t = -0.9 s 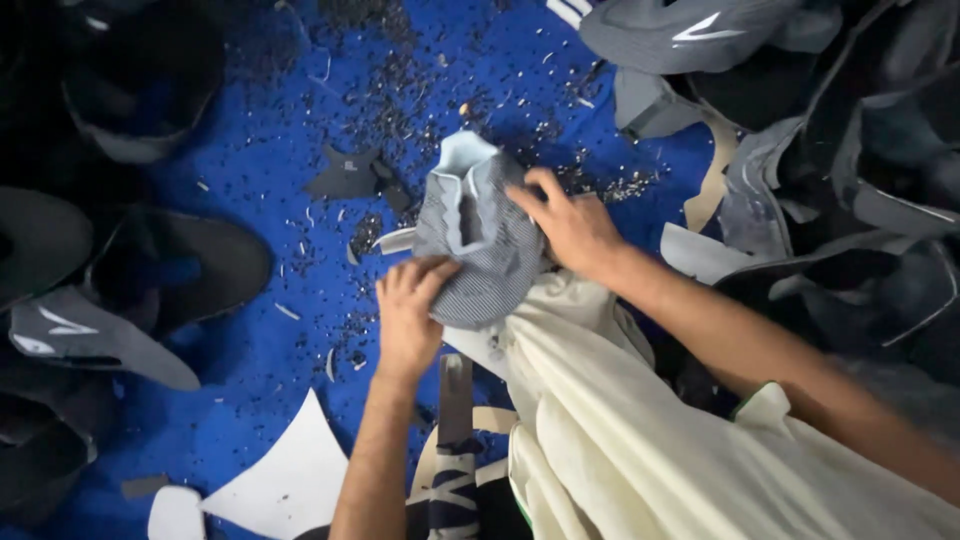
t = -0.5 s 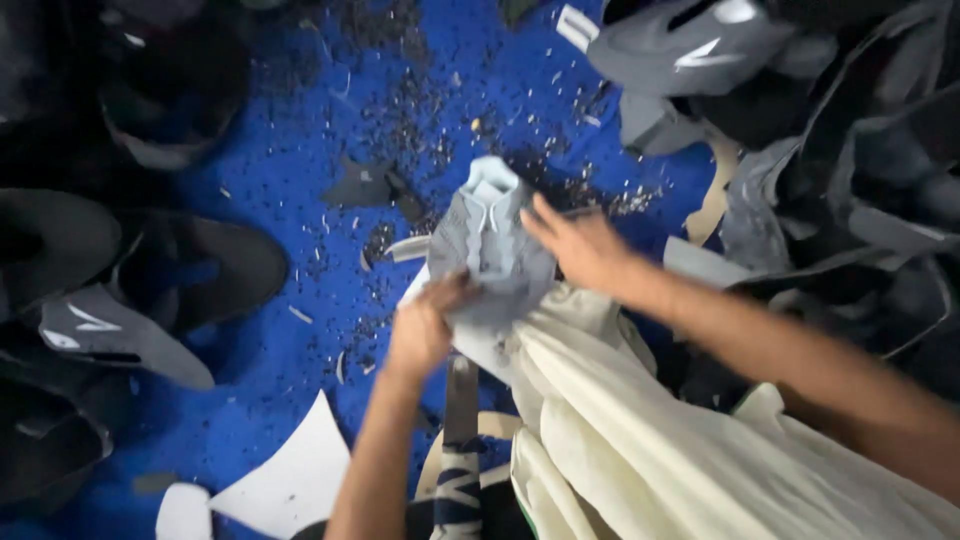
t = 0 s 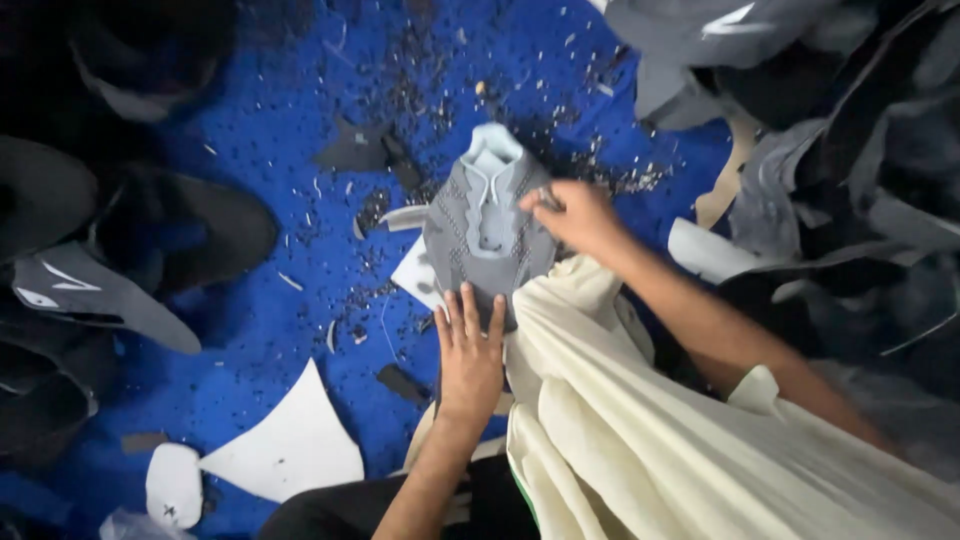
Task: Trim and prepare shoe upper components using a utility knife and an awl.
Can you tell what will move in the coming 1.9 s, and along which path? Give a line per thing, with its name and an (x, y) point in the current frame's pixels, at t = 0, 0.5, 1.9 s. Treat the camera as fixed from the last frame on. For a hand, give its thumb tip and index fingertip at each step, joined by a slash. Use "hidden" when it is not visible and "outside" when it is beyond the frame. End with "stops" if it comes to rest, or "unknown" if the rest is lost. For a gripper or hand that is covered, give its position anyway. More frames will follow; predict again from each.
flat metal knife with wrapped handle: (448, 422) (448, 424) (484, 294)
thin metal awl: (549, 199) (496, 220) hidden
left hand: (497, 343)/(498, 300) (469, 472)/(422, 420) (498, 356)/(468, 346)
right hand: (542, 224)/(528, 215) (489, 220)/(485, 220) (504, 226)/(488, 219)

